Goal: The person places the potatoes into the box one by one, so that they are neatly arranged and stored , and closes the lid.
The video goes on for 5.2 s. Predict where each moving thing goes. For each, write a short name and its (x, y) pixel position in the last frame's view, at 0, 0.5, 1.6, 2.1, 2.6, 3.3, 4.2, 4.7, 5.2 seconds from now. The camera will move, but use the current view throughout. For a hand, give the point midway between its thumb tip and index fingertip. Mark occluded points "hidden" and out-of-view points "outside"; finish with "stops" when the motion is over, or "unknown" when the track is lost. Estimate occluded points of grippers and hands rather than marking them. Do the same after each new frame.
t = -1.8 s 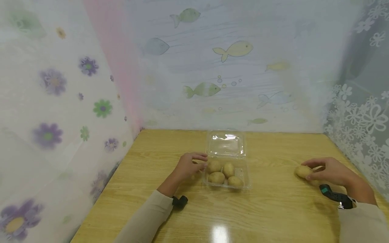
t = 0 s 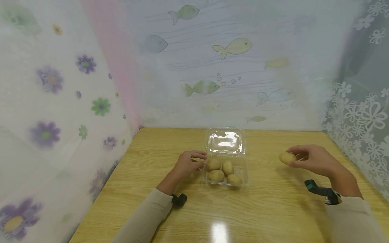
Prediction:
small yellow potato: (288, 158) (283, 157) (266, 154) (257, 155) (249, 158) (233, 157) (225, 164) stops
right hand: (285, 157) (281, 156) (263, 153) (254, 156) (246, 159) (231, 158) (222, 165) stops

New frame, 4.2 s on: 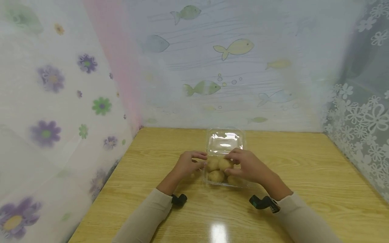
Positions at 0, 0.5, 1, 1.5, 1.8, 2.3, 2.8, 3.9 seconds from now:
right hand: (222, 165) (221, 166) (221, 168) (221, 168) (221, 168) (221, 167) (233, 149) (251, 142)

